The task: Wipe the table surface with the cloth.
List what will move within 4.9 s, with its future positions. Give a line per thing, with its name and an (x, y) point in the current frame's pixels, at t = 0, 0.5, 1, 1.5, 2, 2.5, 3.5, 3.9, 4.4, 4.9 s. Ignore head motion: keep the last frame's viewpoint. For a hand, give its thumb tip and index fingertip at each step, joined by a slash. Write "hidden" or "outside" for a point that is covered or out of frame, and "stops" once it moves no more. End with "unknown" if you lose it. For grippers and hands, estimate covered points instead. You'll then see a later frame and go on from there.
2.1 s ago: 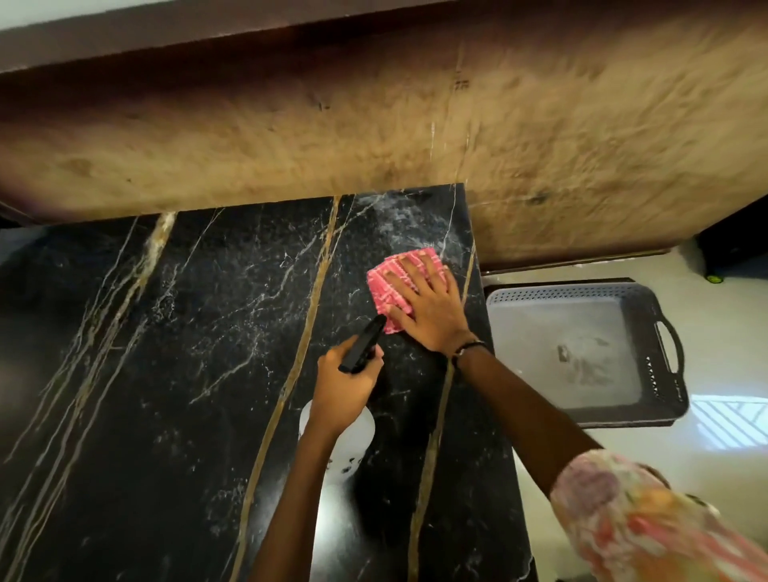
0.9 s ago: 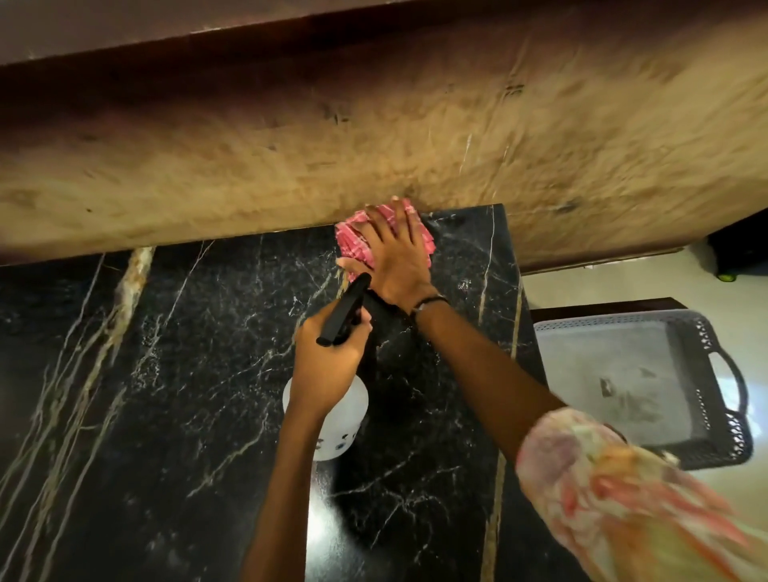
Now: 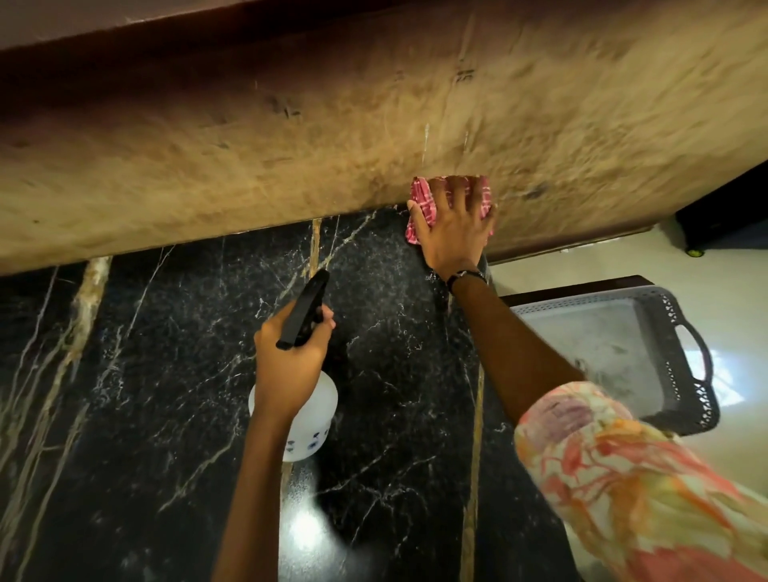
pink checkered cloth: (446, 206) (458, 247) (455, 214) (490, 332) (534, 489) outside outside outside outside outside
white spray bottle with black trigger: (296, 386) (338, 399) (366, 419) (411, 522) outside outside outside outside outside outside
left hand: (322, 321)/(333, 320) (367, 334)/(380, 336) (395, 357)/(409, 354) (441, 447)/(453, 444) (479, 570)/outside outside outside outside outside outside
right hand: (414, 206)/(438, 185) (426, 251)/(451, 226) (431, 206)/(461, 186) (461, 339)/(492, 312) (502, 497)/(533, 460) outside outside outside outside outside

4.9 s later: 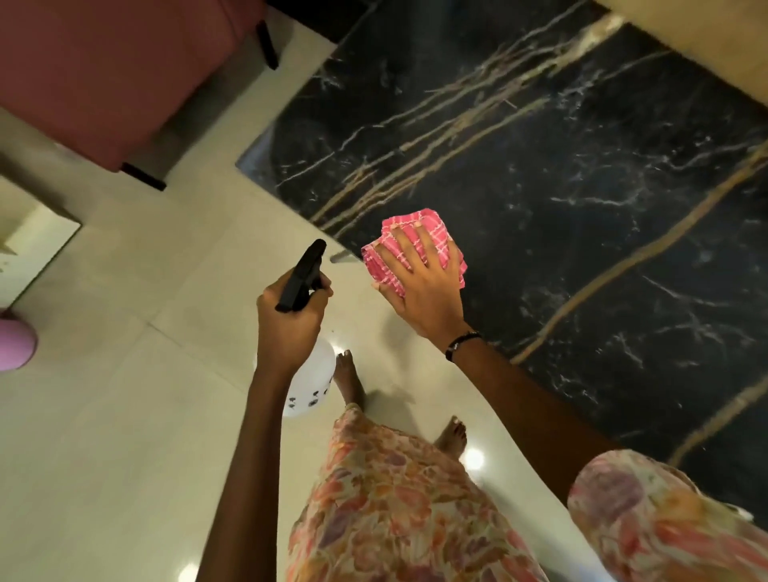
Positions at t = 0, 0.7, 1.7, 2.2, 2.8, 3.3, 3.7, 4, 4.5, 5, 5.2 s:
pink checkered cloth: (414, 250) (257, 142) (269, 115) (359, 10) outside outside outside outside (623, 84) (374, 95) (386, 167)
white spray bottle with black trigger: (300, 348) (182, 258) (161, 170) (243, 53) outside outside outside outside (363, 32) (288, 107) (271, 136)
left hand: (322, 291)/(334, 283) (202, 210)/(210, 206) (179, 111)/(187, 109) outside/(273, 1) outside outside outside outside outside (335, 76)/(338, 63) (325, 98)/(332, 92)
right hand: (379, 283)/(389, 247) (241, 178)/(247, 146) (250, 144)/(261, 124) (339, 39)/(351, 27) outside outside outside outside (591, 77)/(624, 81) (336, 119)/(351, 100) (362, 190)/(374, 156)

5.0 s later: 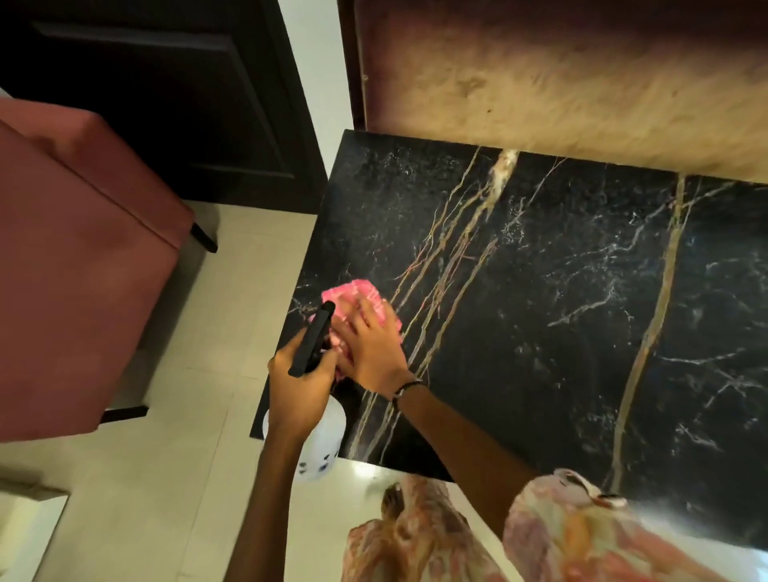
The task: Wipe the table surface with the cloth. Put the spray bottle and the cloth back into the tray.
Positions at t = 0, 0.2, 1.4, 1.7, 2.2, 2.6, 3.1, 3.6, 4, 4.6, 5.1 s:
pink checkered cloth: (358, 318) (400, 376) (421, 439) (434, 393) (416, 398) (414, 398) (423, 405) stops
white spray bottle with black trigger: (307, 408) (304, 450) (339, 438) (344, 417) (331, 415) (329, 425) (330, 421) (443, 433) (758, 514) outside outside
left hand: (332, 348)/(337, 350) (336, 378)/(345, 379) (363, 375)/(374, 367) (358, 363)/(362, 348) (329, 382)/(324, 363) (356, 409)/(316, 369) (338, 427)/(310, 397) (460, 447)/(426, 406) outside outside outside
right hand: (330, 349)/(332, 318) (384, 406)/(378, 363) (410, 479)/(400, 433) (395, 412)/(412, 388) (379, 431)/(401, 374) (376, 432)/(395, 372) (321, 452)/(342, 385) (417, 468)/(442, 389) (679, 514)/(703, 442) outside outside

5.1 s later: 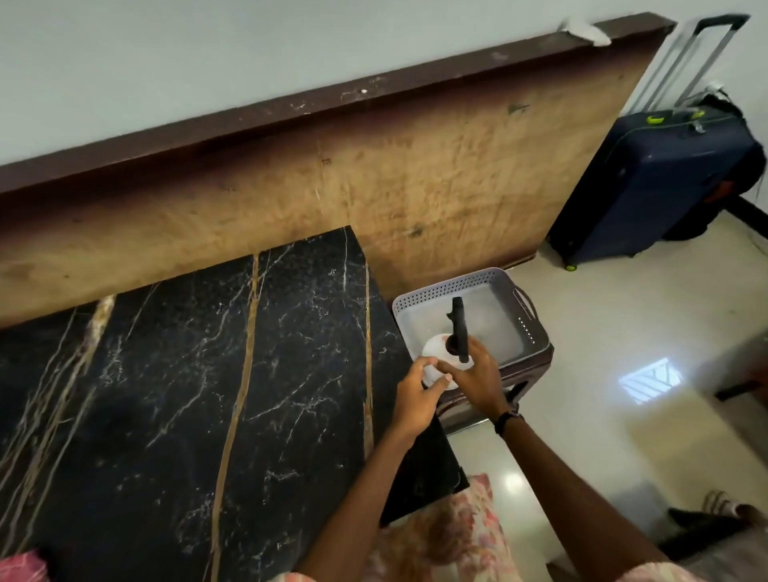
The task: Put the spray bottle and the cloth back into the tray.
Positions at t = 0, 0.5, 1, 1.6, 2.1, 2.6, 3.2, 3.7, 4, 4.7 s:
pink checkered cloth: (18, 570) (18, 570) (18, 570) (18, 570) (18, 570) outside (79, 541) (333, 374) (483, 332) (480, 328)
white spray bottle with black trigger: (446, 355) (436, 333) stops
left hand: (449, 377)/(442, 363) (448, 343)/(434, 334) (445, 343)/(433, 336) (357, 353)/(360, 340) outside/(31, 569) outside (46, 549)/(40, 536) (316, 382)/(302, 371) (474, 336)/(456, 328) (478, 332)/(460, 326)
right hand: (435, 364)/(446, 341) (432, 348)/(435, 330) (433, 351)/(437, 326) (386, 335)/(377, 318) (97, 538)/(84, 532) outside/(50, 579) (86, 523)/(90, 513) (338, 368)/(340, 351) (498, 323)/(493, 313) (495, 328)/(495, 319)

